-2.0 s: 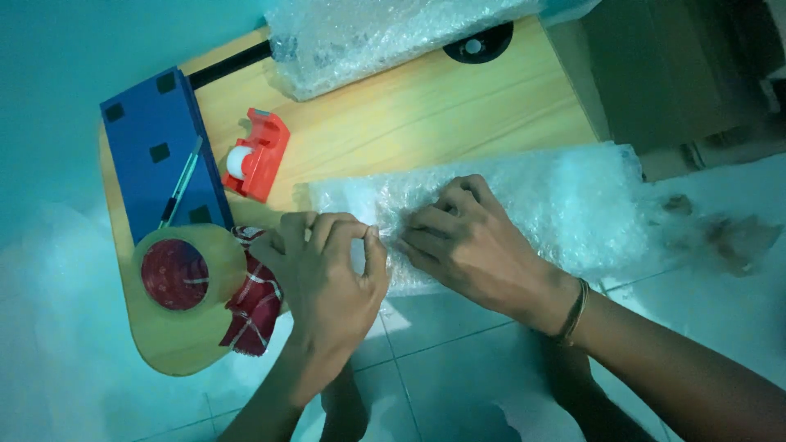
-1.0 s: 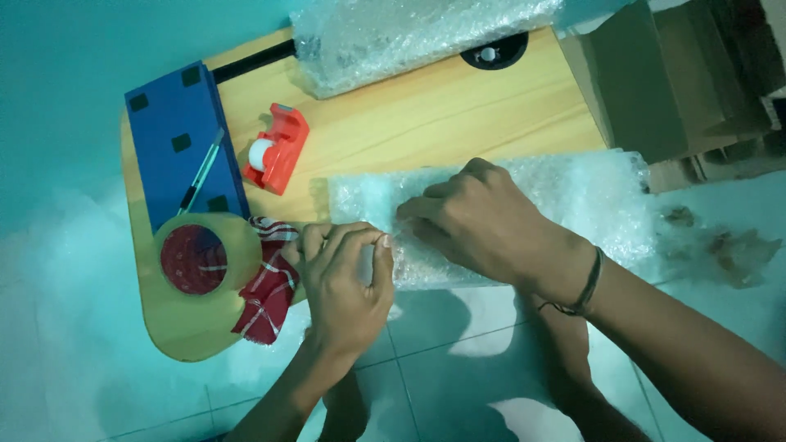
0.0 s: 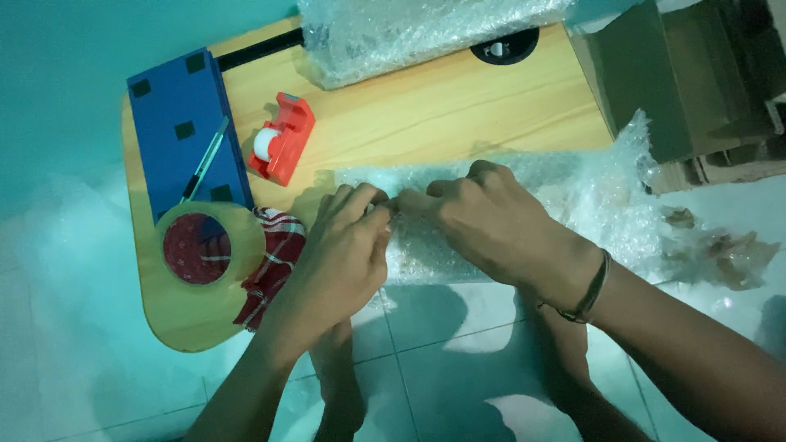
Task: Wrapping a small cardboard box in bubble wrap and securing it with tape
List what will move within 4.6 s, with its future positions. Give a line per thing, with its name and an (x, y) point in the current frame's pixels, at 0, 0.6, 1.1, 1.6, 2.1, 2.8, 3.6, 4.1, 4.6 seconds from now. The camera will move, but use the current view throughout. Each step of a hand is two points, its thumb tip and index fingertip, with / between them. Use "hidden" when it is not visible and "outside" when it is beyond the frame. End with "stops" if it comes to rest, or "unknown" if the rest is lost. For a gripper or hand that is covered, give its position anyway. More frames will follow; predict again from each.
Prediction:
left hand: (386, 219)/(397, 225) (385, 220)/(414, 196) (403, 242)/(400, 223) (410, 328)/(411, 331) (390, 313)/(385, 312) (378, 315)/(386, 303) (370, 241)/(380, 214) (373, 225)/(381, 218) (370, 217)/(378, 222)
right hand: (443, 210)/(424, 206) (464, 209)/(408, 201) (453, 233)/(415, 203) (437, 240)/(424, 183) (436, 235)/(427, 181) (429, 270)/(423, 215) (427, 264)/(408, 220) (411, 199)/(414, 193) (393, 221)/(403, 212)

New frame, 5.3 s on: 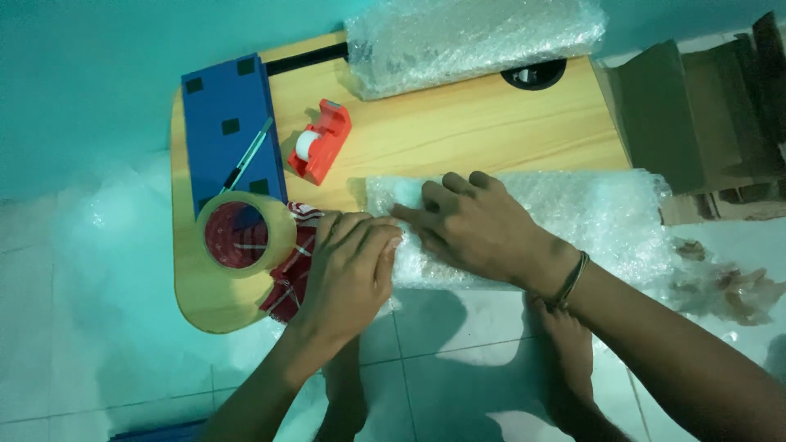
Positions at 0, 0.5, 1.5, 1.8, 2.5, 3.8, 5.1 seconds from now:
red tape dispenser: (319, 142) (319, 142) (319, 142) (319, 142) (322, 120) (441, 208) (446, 238)
left hand: (402, 235)/(401, 234) (406, 247)/(406, 246) (400, 322)/(388, 308) (404, 376)/(403, 368) (325, 146)/(304, 116) (410, 242)/(447, 189) (402, 267)/(446, 212)
right hand: (420, 228)/(407, 210) (419, 233)/(413, 218) (420, 238)/(393, 203) (428, 244)/(390, 215) (426, 229)/(399, 205) (503, 242)/(510, 250) (525, 278)/(539, 279)

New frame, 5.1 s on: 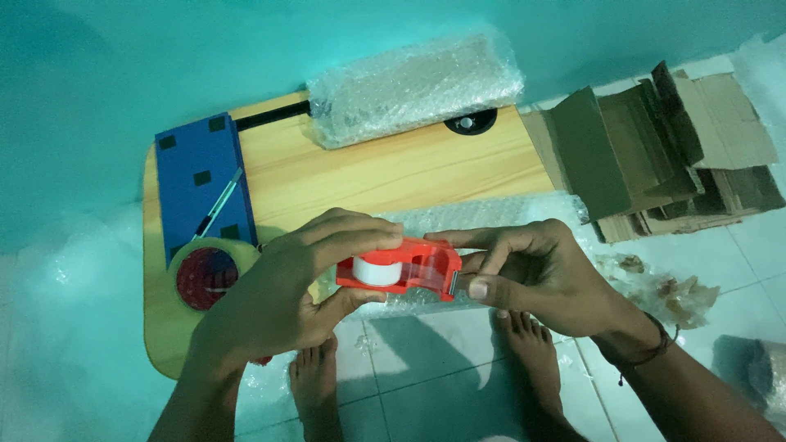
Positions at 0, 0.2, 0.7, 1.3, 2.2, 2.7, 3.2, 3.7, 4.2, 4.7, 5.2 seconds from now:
red tape dispenser: (399, 266) (402, 267) (410, 279) (280, 176) (303, 189) stops
strip of clear tape: hidden hidden hidden (571, 233) (530, 256) (545, 256) (557, 254) (544, 248) (526, 254) (532, 255) hidden
left hand: (365, 298)/(400, 244) (369, 298)/(402, 244) (380, 316)/(403, 259) (285, 196)/(269, 164) (517, 274)/(529, 250) (533, 272)/(544, 269) (538, 263)/(554, 255) (536, 260)/(544, 252) (514, 279)/(523, 273) (525, 284)/(535, 274) (513, 297)/(527, 289)
right hand: (476, 298)/(488, 298) (473, 294)/(486, 291) (473, 302)/(497, 303) (588, 239)/(571, 229) (571, 274)/(518, 259) (602, 272)/(533, 255) (650, 249)/(547, 250) (536, 307)/(536, 255) (529, 299)/(532, 260) (528, 303)/(525, 254) (529, 300)/(525, 254)

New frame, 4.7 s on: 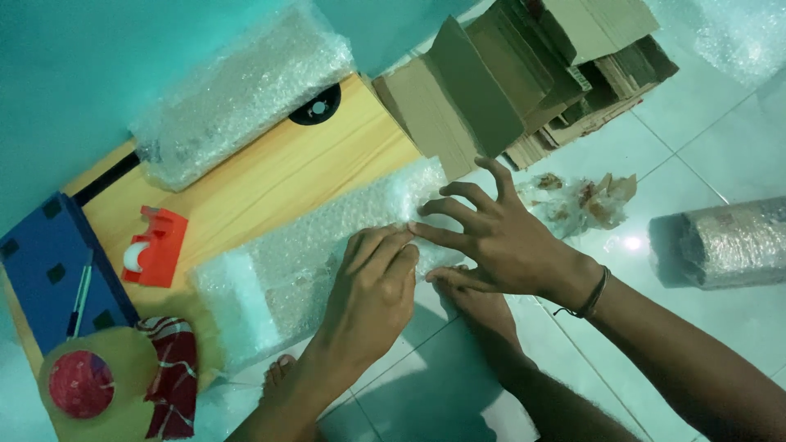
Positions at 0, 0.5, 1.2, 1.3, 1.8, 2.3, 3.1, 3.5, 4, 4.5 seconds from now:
red tape dispenser: (155, 248) (155, 248) (155, 248) (155, 248) (155, 248) (155, 248) (135, 256) (145, 255) (143, 269) (172, 268)
left hand: (413, 265)/(418, 252) (410, 280)/(419, 268) (411, 309)/(426, 265) (412, 306)/(427, 266) (421, 283)/(430, 264) (172, 271)/(90, 241) (114, 288)/(94, 249) (120, 293)/(93, 247) (120, 314)/(83, 258) (154, 302)/(115, 251)
right hand: (430, 279)/(415, 230) (431, 276)/(415, 230) (433, 275)/(414, 229) (433, 274)/(416, 228) (440, 263)/(417, 218) (441, 269)/(434, 252) (180, 265)/(164, 238) (220, 263)/(223, 259) (222, 258)/(253, 256) (234, 264)/(260, 257)

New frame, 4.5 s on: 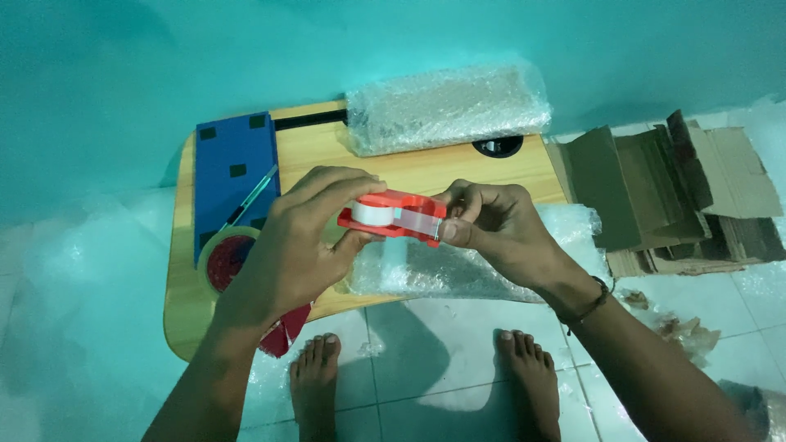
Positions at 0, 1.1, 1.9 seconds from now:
red tape dispenser: (393, 217) (413, 225) (332, 163)
left hand: (366, 237)/(379, 186) (391, 242)/(401, 192) (338, 190)/(320, 153)
right hand: (444, 237)/(468, 241) (462, 243)/(484, 247) (538, 206)/(527, 218)

